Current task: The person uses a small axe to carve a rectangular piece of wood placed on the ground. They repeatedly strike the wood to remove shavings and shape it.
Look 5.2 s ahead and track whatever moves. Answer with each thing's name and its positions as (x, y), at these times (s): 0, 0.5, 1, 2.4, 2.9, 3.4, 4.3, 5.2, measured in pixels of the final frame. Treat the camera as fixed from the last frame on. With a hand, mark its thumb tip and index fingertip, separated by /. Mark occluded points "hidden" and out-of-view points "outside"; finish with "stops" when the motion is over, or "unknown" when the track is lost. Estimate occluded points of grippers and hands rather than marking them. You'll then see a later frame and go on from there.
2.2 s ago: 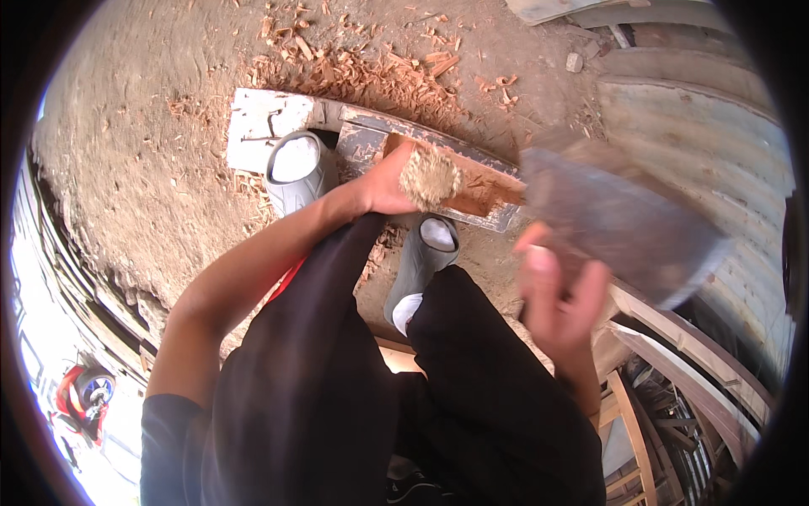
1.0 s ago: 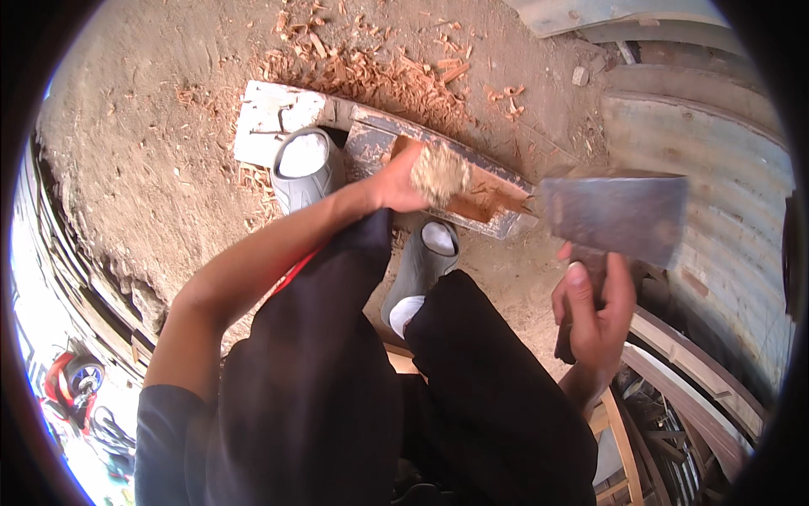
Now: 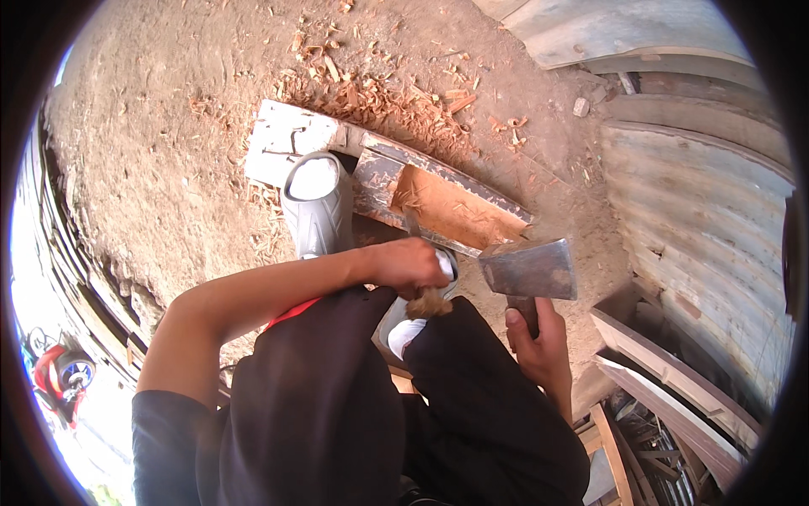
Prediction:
small steel axe with dark handle: (527, 276) (574, 298) (498, 307) (596, 358) (564, 352) (562, 341) (566, 207) (560, 229)
chisel with frayed wooden handle: (422, 278) (450, 268) (448, 268) (464, 292) (441, 174) (453, 176) (460, 189) (450, 192)
left hand: (416, 286)/(428, 278) (443, 269)/(453, 257) (445, 269)/(459, 259) (464, 301)/(473, 291) (475, 190)/(455, 196) (480, 196)/(475, 199) (484, 212)/(494, 189) (473, 220)/(479, 195)
right hand: (509, 312)/(515, 290) (527, 314)/(533, 291) (489, 323)/(492, 307) (564, 338)/(558, 339) (546, 356)/(528, 337) (542, 346)/(525, 337) (532, 247)/(537, 260) (528, 277)/(532, 283)

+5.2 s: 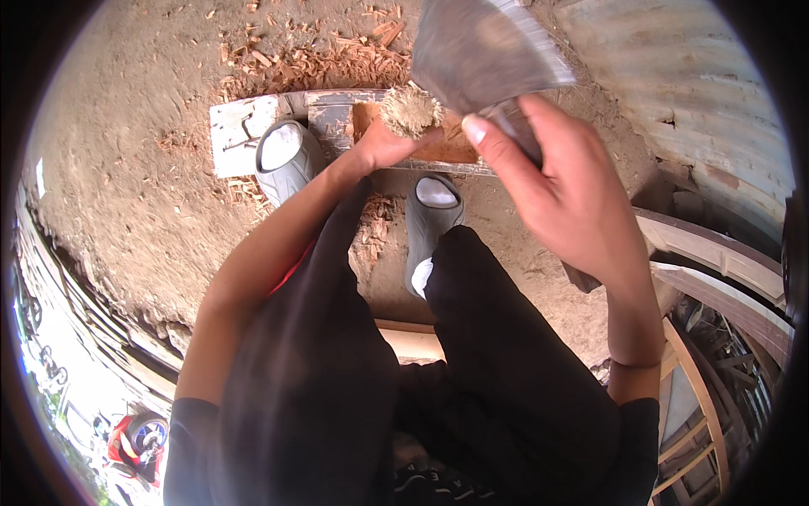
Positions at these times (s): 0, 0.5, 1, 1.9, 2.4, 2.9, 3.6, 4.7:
small steel axe with dark handle: (490, 66) (498, 83) (487, 178) (514, 222) (534, 199) (588, 174) (558, 97) (562, 140)
chisel with frayed wooden handle: (410, 114) (416, 131) (416, 157) (438, 149) (401, 104) (440, 103) (443, 115) (437, 105)
left hand: (444, 132)/(442, 107) (449, 155)/(457, 122) (437, 182)/(442, 145) (451, 165)/(451, 154) (431, 122)/(427, 121) (462, 128)/(462, 105) stops
right hand: (476, 131)/(498, 147) (452, 154)/(480, 157) (466, 211)/(474, 198) (495, 251)/(499, 243) (515, 238)/(515, 246) (550, 205)/(541, 203) (490, 131)/(513, 155) (544, 180)/(538, 200)

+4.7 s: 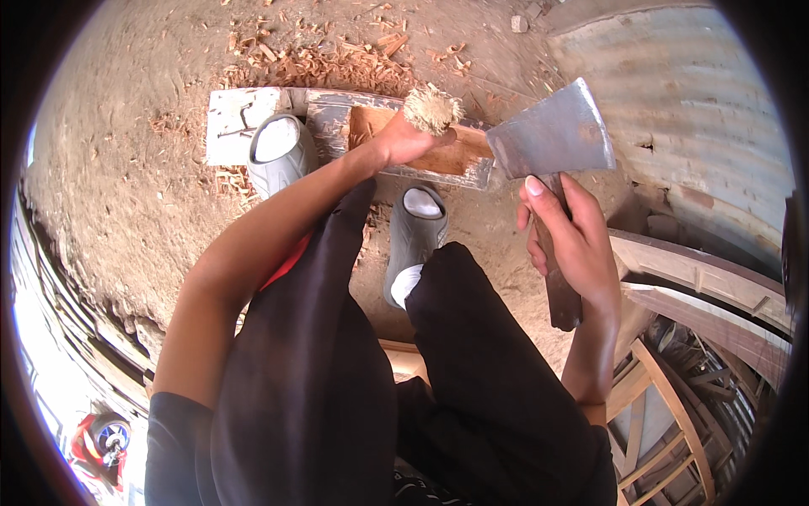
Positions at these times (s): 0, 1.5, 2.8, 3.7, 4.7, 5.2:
small steel axe with dark handle: (551, 145) (532, 84) (485, 120) (465, 147) (533, 181) (556, 141)
chisel with frayed wooden handle: (430, 115) (441, 113) (425, 125) (410, 140) (410, 116) (450, 109)
left hand: (454, 137)/(456, 119) (463, 135)/(469, 113) (456, 152)/(460, 128) (447, 167)/(456, 136) (441, 134)/(437, 134) (466, 137)/(469, 123)
right hand: (534, 179)/(527, 201) (517, 108)/(516, 138) (481, 154)/(492, 162) (465, 187)/(478, 188) (520, 215)/(515, 234) (540, 180)/(533, 203)

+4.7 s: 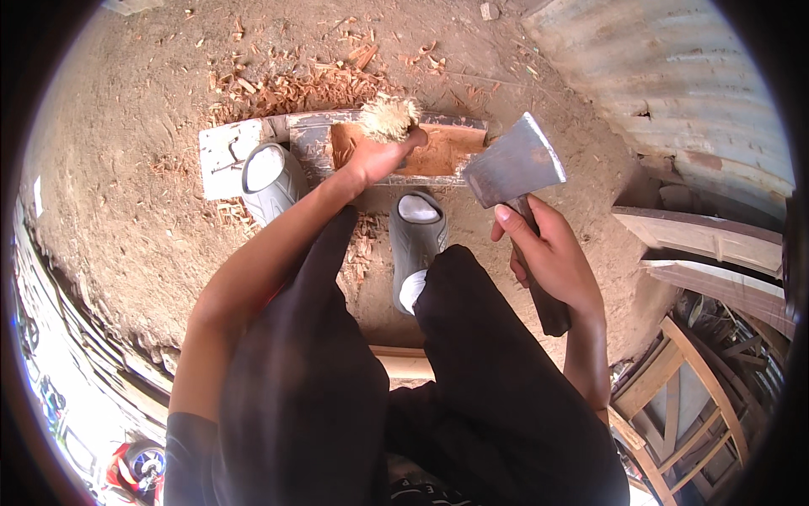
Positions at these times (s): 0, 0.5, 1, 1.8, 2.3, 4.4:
small steel axe with dark handle: (514, 171) (522, 124) (460, 88) (461, 121) (456, 112) (496, 107)
chisel with frayed wooden handle: (389, 124) (427, 111) (416, 111) (415, 123) (410, 132) (395, 150)
left hand: (422, 137)/(420, 137) (447, 136)/(449, 121) (456, 133)/(457, 98) (453, 143)/(456, 118) (455, 149)/(461, 122) (430, 169)/(437, 147)
right hand: (504, 209)/(505, 228) (510, 170)/(512, 195) (456, 129)/(474, 144) (451, 159)/(471, 168) (457, 160)/(467, 165) (441, 188)/(467, 176)

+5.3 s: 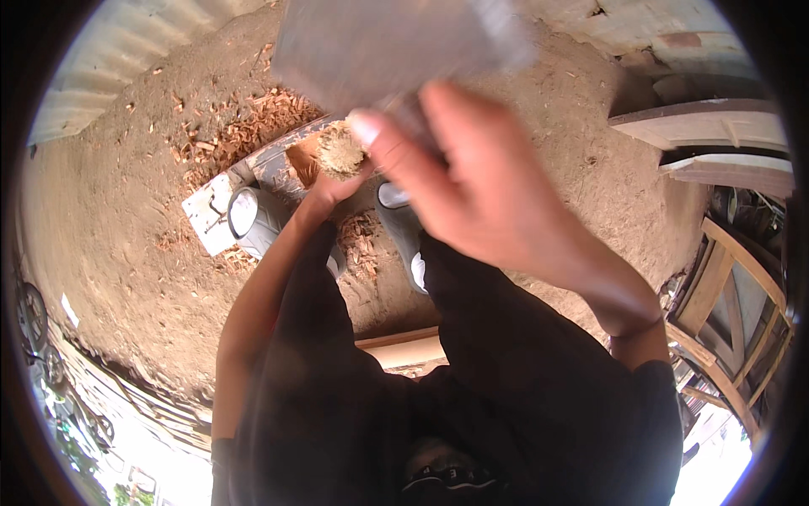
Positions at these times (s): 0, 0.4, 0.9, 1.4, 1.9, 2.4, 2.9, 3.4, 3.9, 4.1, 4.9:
small steel axe with dark handle: (398, 53) (319, 101) (438, 190) (405, 199) (468, 117) (435, 262) (413, 259) (416, 304) (423, 253) (423, 259) (422, 261)
chisel with frayed wooden handle: (340, 151) (336, 170) (374, 159) (380, 184) (384, 197) (374, 201) (374, 206) (378, 207) (379, 210) (380, 210) (312, 119)
left hand: (386, 159)/(386, 135) (389, 168)/(389, 143) (401, 179)/(390, 144) (413, 200)/(401, 179) (404, 208)/(398, 193) (379, 231)/(391, 180) (379, 230)/(390, 189) (374, 228)/(389, 191) (383, 230)/(392, 195) (375, 230)/(391, 197) (352, 107)/(347, 112)
right hand: (360, 142)/(401, 142) (352, 189)/(374, 161) (407, 215)/(403, 182) (415, 218)/(422, 197) (466, 167)/(479, 176) (460, 273)/(444, 232) (451, 260)/(450, 240) (445, 280)/(444, 262) (449, 265)/(446, 241) (449, 274)/(451, 251) (445, 283)/(454, 267)

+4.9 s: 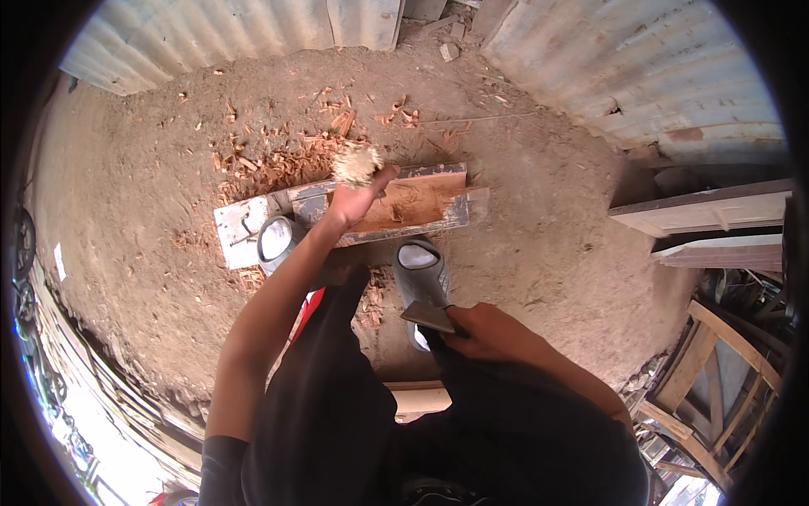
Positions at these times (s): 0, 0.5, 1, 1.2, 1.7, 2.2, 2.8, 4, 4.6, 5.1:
small steel axe with dark handle: (431, 318) (472, 262) (479, 256) (489, 225) (445, 161) (437, 178) (436, 201) (471, 186) (509, 213) (504, 209)
chisel with frayed wooden handle: (359, 171) (392, 182) (399, 185) (413, 181) (418, 184) (412, 185) (415, 197) (398, 187) (430, 267) (414, 217)
left hand: (397, 170)/(390, 172) (429, 177)/(416, 173) (439, 189)/(427, 188) (448, 190)/(438, 183) (457, 188)/(456, 166) (456, 198)/(457, 176) (452, 201)/(454, 178) (431, 196)/(426, 186) (440, 278)/(445, 271) (434, 233)/(435, 216)
right hand: (448, 340)/(457, 327) (466, 293)/(477, 297) (468, 284)/(480, 300) (474, 260)/(482, 276) (446, 202)/(468, 211) (439, 221)/(460, 224) (442, 227)/(470, 236) (463, 230)/(479, 257) (505, 247)/(503, 271) (503, 243)/(500, 268)

